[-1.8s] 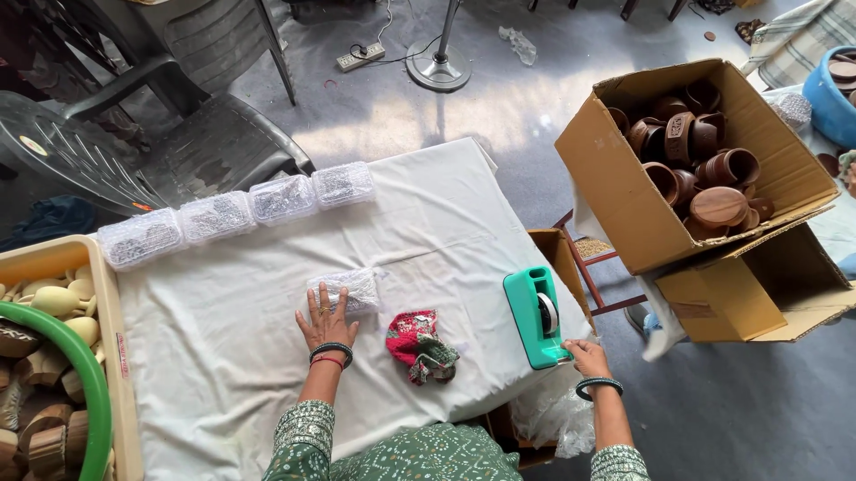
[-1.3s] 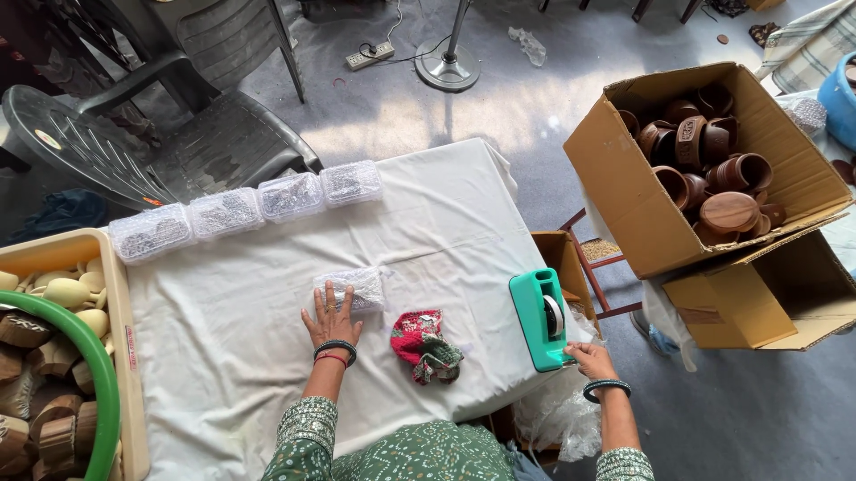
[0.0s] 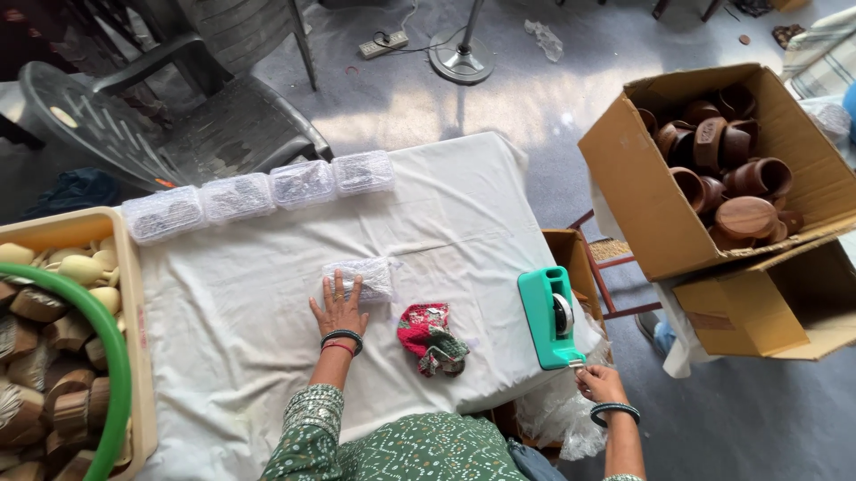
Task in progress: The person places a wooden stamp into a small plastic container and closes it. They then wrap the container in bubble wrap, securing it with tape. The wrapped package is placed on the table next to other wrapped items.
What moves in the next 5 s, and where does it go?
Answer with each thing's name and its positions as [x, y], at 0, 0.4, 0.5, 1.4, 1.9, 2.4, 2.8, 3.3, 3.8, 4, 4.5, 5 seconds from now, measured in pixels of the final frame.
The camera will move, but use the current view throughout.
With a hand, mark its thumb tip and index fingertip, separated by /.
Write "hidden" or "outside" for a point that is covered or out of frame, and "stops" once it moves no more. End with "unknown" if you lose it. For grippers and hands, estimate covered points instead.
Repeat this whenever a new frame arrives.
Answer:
bubble-wrapped plastic container: [358, 281] [358, 281] [358, 281] [345, 271] [349, 264] [359, 265] [368, 270] stops
strip of clear tape: [576, 366] [517, 336] [502, 329] [367, 261] hidden hidden hidden hidden hidden hidden hidden hidden
left hand: [366, 315]/[358, 275] [371, 301]/[362, 261] [373, 301]/[364, 262] [369, 296]/[370, 263] [361, 300]/[367, 263] [363, 304]/[367, 265] [366, 298]/[355, 270] [376, 303]/[363, 266] [370, 310]/[361, 270] stops
right hand: [576, 369]/[576, 376] [532, 346]/[536, 352] [498, 321]/[504, 327] [364, 262]/[374, 257] [367, 264]/[390, 247] [383, 267]/[387, 251] [389, 279]/[379, 267] [404, 295]/[399, 278] [601, 330]/[604, 331] [586, 332]/[588, 331] [579, 330]/[579, 330] [587, 330]/[588, 330]

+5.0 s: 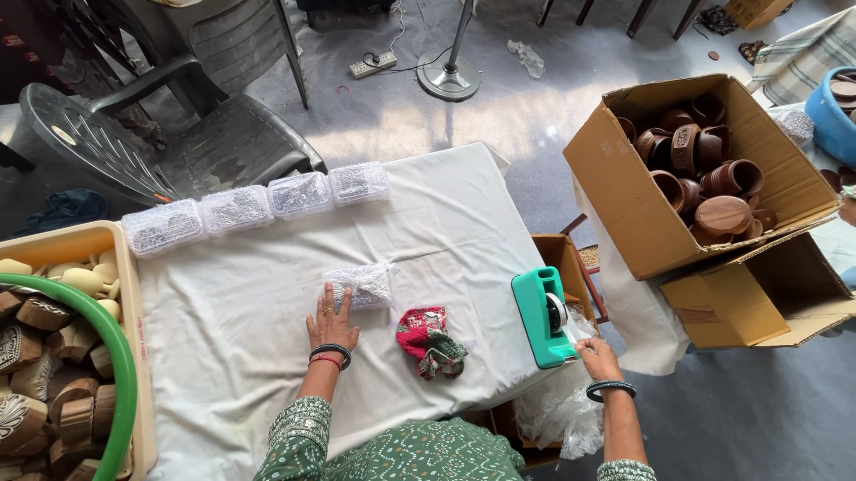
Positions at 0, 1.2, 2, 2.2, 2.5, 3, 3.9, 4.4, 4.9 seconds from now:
strip of clear tape: [571, 335] [564, 362] [360, 281] [361, 281] hidden hidden hidden hidden hidden
left hand: [357, 330]/[349, 288] [360, 327]/[349, 285] [354, 323]/[352, 282] [352, 323]/[354, 281] [350, 324]/[353, 281] [349, 324]/[352, 283] [345, 284]/[333, 282] [345, 294]/[334, 293] [354, 294]/[346, 291]
right hand: [575, 345]/[577, 346] [556, 363]/[558, 362] [365, 279]/[364, 278] [364, 278]/[362, 276] [360, 281]/[366, 275] [362, 285]/[376, 271] [396, 288]/[398, 273] [397, 284]/[401, 275] [397, 284]/[394, 284]

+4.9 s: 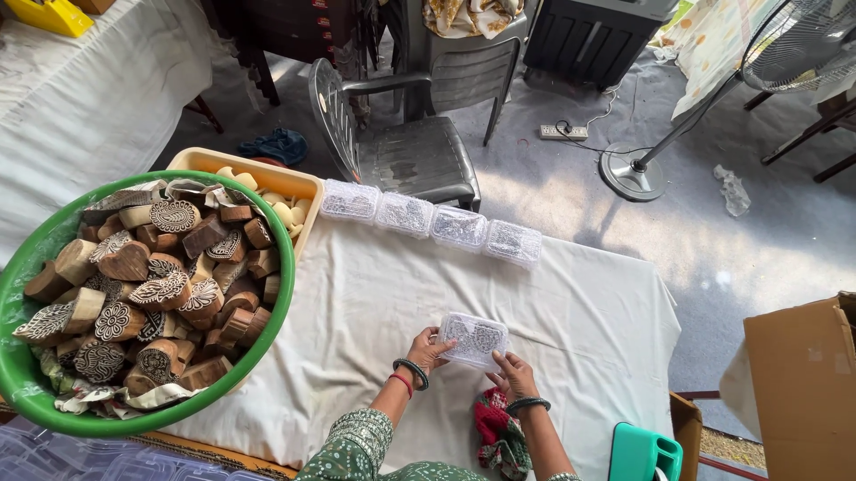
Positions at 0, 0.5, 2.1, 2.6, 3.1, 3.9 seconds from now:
bubble-wrapped plastic container: [472, 341] [481, 340] [552, 271] stops
right hand: [496, 352]/[492, 349] [502, 357]/[503, 357] [573, 284]/[569, 290] [568, 280]/[587, 284] [544, 290]/[535, 267] [466, 424]/[466, 404]

